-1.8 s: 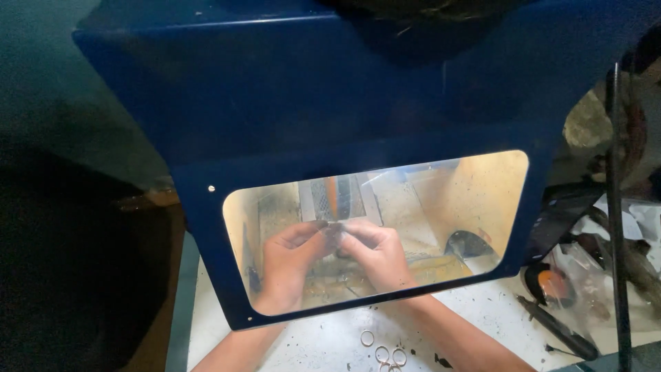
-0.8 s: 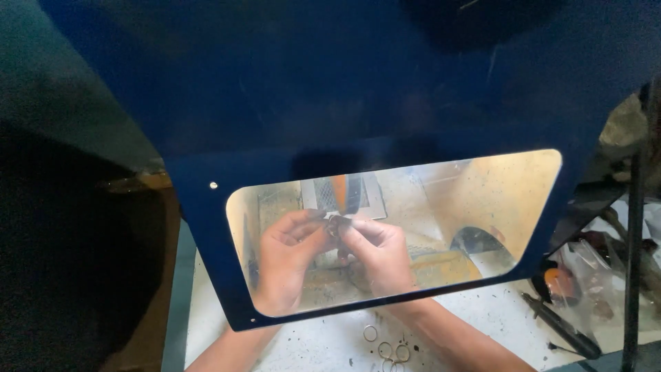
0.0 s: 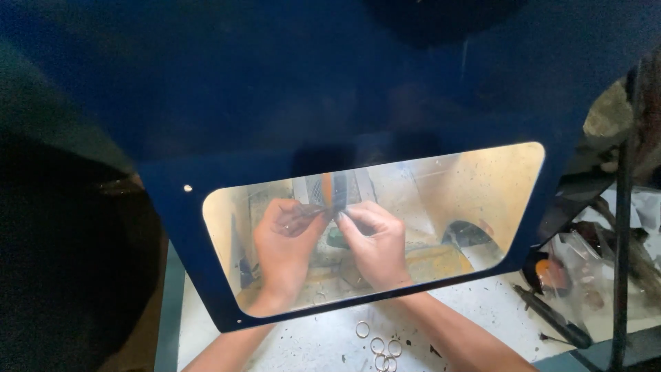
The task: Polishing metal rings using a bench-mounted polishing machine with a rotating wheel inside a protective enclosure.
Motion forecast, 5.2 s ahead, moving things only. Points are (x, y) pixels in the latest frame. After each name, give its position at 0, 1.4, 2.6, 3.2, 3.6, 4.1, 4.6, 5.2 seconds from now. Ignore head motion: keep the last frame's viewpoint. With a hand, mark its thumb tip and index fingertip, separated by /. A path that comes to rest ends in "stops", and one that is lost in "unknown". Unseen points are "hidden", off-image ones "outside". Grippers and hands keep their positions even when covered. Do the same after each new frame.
small metal ring: (329, 212) (333, 217) (331, 216) (327, 213) (327, 213) (332, 226) (332, 229) (329, 212)
left hand: (327, 217)/(309, 211) (329, 225)/(311, 220) (328, 220)/(325, 211) (325, 216)/(325, 207) (323, 217)/(322, 206) (323, 231)/(323, 224) (325, 235)/(314, 224) (324, 214)/(304, 201)
right hand: (337, 214)/(332, 212) (335, 221)/(330, 219) (336, 216)/(333, 210) (331, 215)/(329, 208) (328, 213)/(325, 210) (337, 228)/(335, 218) (338, 230)/(333, 220) (336, 217)/(332, 210)

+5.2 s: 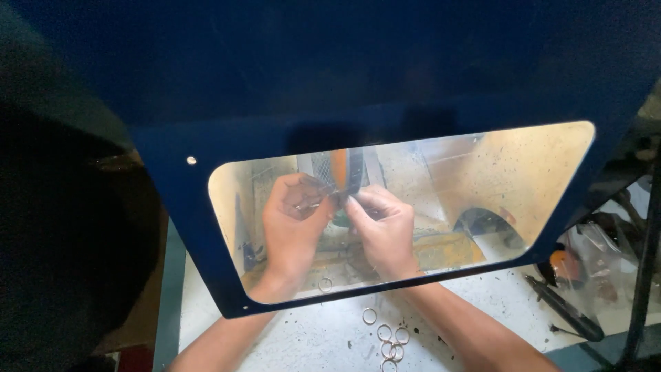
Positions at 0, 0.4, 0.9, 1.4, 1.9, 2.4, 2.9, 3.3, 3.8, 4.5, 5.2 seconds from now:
small metal ring: (340, 194) (340, 195) (339, 195) (344, 215) (344, 196) (344, 196) (342, 196) (343, 204) (349, 215) (343, 196) (342, 195)
left hand: (335, 196)/(314, 181) (334, 202)/(315, 184) (335, 201)/(314, 183) (341, 217)/(325, 207) (338, 204)/(316, 191) (337, 202)/(315, 192) (337, 202)/(314, 195) (337, 212)/(318, 193) (342, 217)/(340, 212) (338, 203)/(338, 193) (340, 203)/(339, 194)
right hand: (346, 199)/(343, 192) (344, 199)/(340, 191) (341, 198)/(337, 193) (344, 210)/(343, 207) (347, 202)/(341, 195) (346, 199)/(341, 193) (347, 200)/(342, 192) (344, 207)/(341, 196) (348, 210)/(347, 205) (345, 198)/(343, 190) (344, 200)/(342, 193)

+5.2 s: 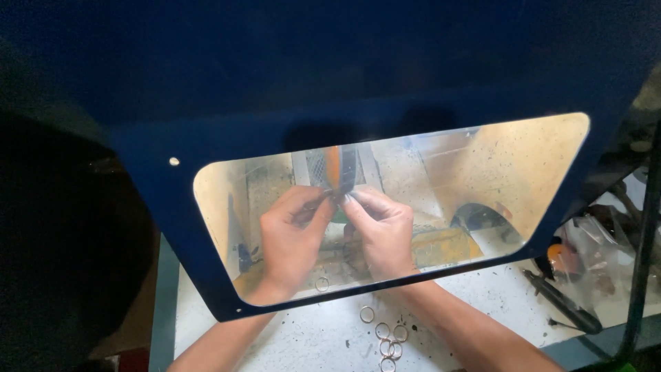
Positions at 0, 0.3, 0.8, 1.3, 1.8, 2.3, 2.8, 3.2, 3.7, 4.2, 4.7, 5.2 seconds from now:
small metal ring: (337, 192) (335, 194) (341, 209) (338, 202) (334, 192) (333, 192) (336, 207) (340, 210) (335, 192) stops
left hand: (334, 201)/(334, 192) (331, 201)/(330, 193) (334, 212)/(333, 207) (331, 210)/(318, 200) (329, 195)/(307, 188) (325, 195)/(304, 189) (334, 209)/(312, 203) (331, 213)/(312, 213) (332, 201)/(305, 194) (330, 198)/(303, 197) stops

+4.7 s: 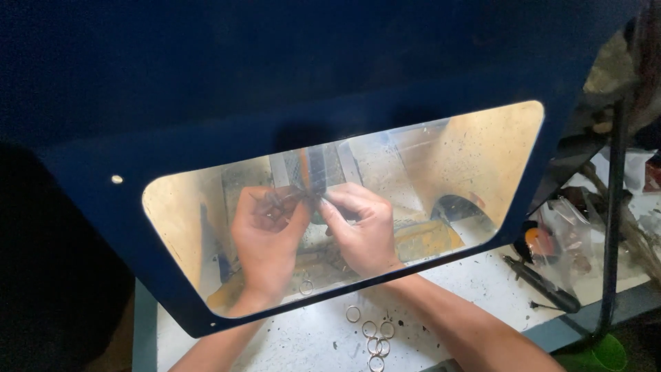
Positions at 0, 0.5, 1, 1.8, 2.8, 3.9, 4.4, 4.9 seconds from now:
small metal ring: (312, 194) (313, 196) (308, 197) (320, 216) (313, 197) stops
left hand: (309, 201)/(282, 204) (310, 202)/(282, 206) (305, 205)/(279, 202) (313, 218)/(312, 212) (311, 202)/(308, 194) (312, 212)/(288, 200) (311, 202)/(283, 201) (308, 205)/(280, 205)
right hand: (318, 198)/(310, 190) (318, 199)/(310, 192) (313, 201)/(307, 193) (318, 212)/(315, 205) (316, 203)/(315, 192) (314, 209)/(310, 202) (317, 200)/(311, 193) (318, 201)/(313, 190)

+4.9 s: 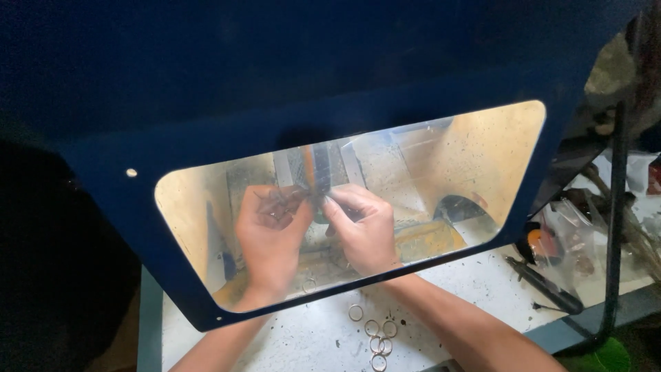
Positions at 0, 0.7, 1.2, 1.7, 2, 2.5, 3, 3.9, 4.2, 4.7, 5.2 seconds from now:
small metal ring: (315, 193) (317, 200) (322, 212) (315, 195) (315, 196) (315, 196) (315, 196) (317, 208) (320, 214) (316, 198) (317, 194)
left hand: (312, 202)/(283, 202) (312, 208)/(290, 205) (316, 215)/(314, 209) (313, 198)/(313, 192) (312, 196)/(310, 188) (313, 197)/(311, 189) (310, 198)/(307, 189) (315, 217)/(304, 204) (313, 219)/(300, 205) (313, 209)/(292, 196) (310, 204)/(290, 195)
right hand: (321, 198)/(317, 188) (316, 205)/(312, 195) (322, 209)/(319, 201) (321, 196)/(317, 188) (321, 196)/(317, 187) (319, 195)/(315, 190) (318, 197)/(314, 191) (319, 209)/(316, 200) (320, 211)/(317, 204) (322, 207)/(316, 201) (323, 199)/(317, 191)

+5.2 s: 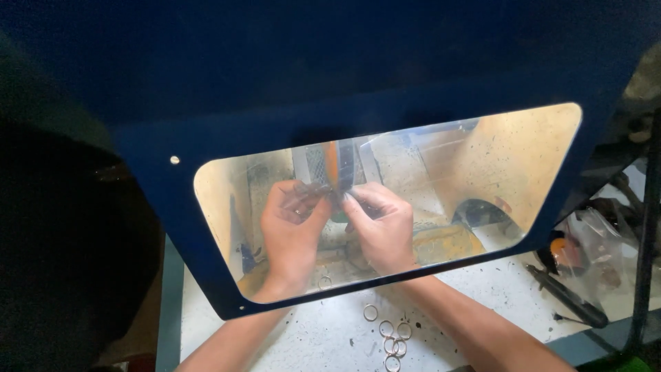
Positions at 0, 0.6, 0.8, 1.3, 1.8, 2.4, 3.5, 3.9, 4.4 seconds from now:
small metal ring: (338, 191) (339, 192) (339, 192) (338, 192) (337, 197) (342, 209) (343, 212) (340, 204) (336, 194)
left hand: (331, 200)/(311, 191) (336, 199)/(311, 195) (332, 199)/(310, 196) (330, 200)/(309, 198) (334, 207)/(315, 198) (341, 215)/(335, 209) (338, 215)/(336, 208) (335, 210)/(332, 203) (334, 194)/(329, 186)

